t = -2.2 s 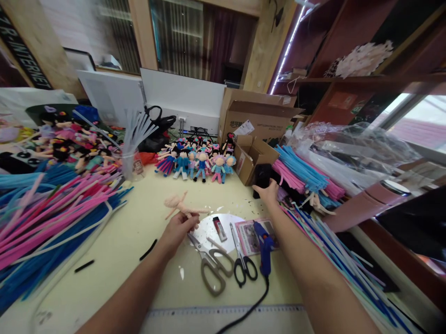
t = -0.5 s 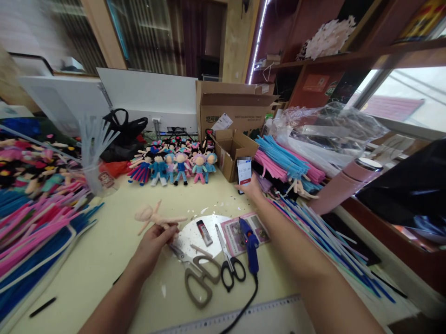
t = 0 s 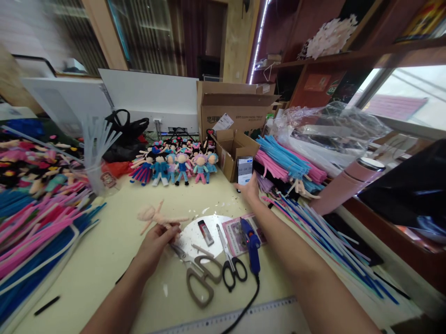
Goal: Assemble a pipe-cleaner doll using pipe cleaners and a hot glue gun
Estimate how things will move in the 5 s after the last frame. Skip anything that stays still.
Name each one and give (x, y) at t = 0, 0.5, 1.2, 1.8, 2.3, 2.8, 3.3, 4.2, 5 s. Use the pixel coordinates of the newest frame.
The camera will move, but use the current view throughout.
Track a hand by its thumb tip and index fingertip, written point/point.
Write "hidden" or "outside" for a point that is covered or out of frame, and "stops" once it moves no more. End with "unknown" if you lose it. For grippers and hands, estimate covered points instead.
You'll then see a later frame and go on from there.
right hand: (235, 183)/(252, 168) (241, 186)/(257, 173) (237, 193)/(249, 179) (240, 189)/(253, 173) (241, 185)/(253, 170) (239, 182)/(249, 167) (241, 189)/(254, 173) (245, 188)/(252, 176) (273, 192)/(274, 196)

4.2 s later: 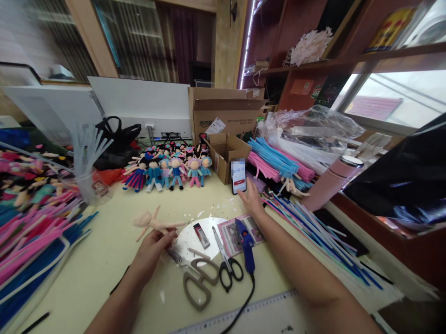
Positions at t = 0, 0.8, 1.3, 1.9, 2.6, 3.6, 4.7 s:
right hand: (239, 190)/(245, 178) (265, 192)/(266, 196) (266, 196)/(263, 199) (260, 198)/(262, 203) (262, 197)/(265, 202) (263, 196)/(263, 200) (231, 136)/(228, 134)

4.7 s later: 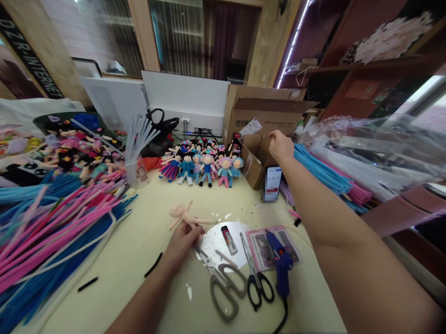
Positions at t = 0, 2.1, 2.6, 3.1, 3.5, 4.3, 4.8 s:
peach pipe-cleaner doll body: (185, 216) (208, 191) (203, 187) (193, 204) (181, 235) (205, 220) (210, 222)
left hand: (204, 226)/(200, 228) (227, 209)/(223, 206) (221, 207)/(214, 201) (212, 223)/(206, 220) (199, 237)/(196, 242) (207, 224)/(213, 231) (213, 230)/(218, 228)

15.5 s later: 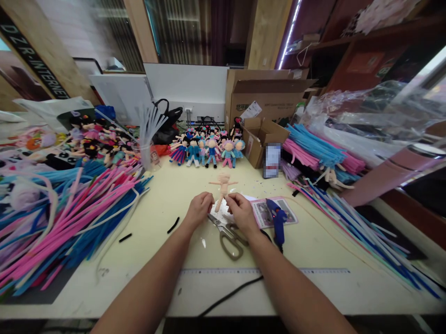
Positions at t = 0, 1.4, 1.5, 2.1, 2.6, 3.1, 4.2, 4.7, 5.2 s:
peach pipe-cleaner doll body: (224, 186) (224, 187) (224, 188) (221, 188) (222, 188) (222, 188) (210, 190) stops
left hand: (212, 196)/(213, 205) (216, 202)/(219, 199) (217, 203)/(218, 202) (217, 200)/(220, 204) (217, 203)/(215, 203) (217, 200)/(215, 203) (215, 194)/(215, 197) stops
right hand: (227, 197)/(226, 201) (227, 196)/(226, 201) (227, 197)/(226, 202) (225, 197)/(224, 201) (225, 198)/(224, 201) (225, 198)/(225, 202) (220, 202)/(221, 207) (221, 202)/(223, 206) (226, 197)/(221, 200)

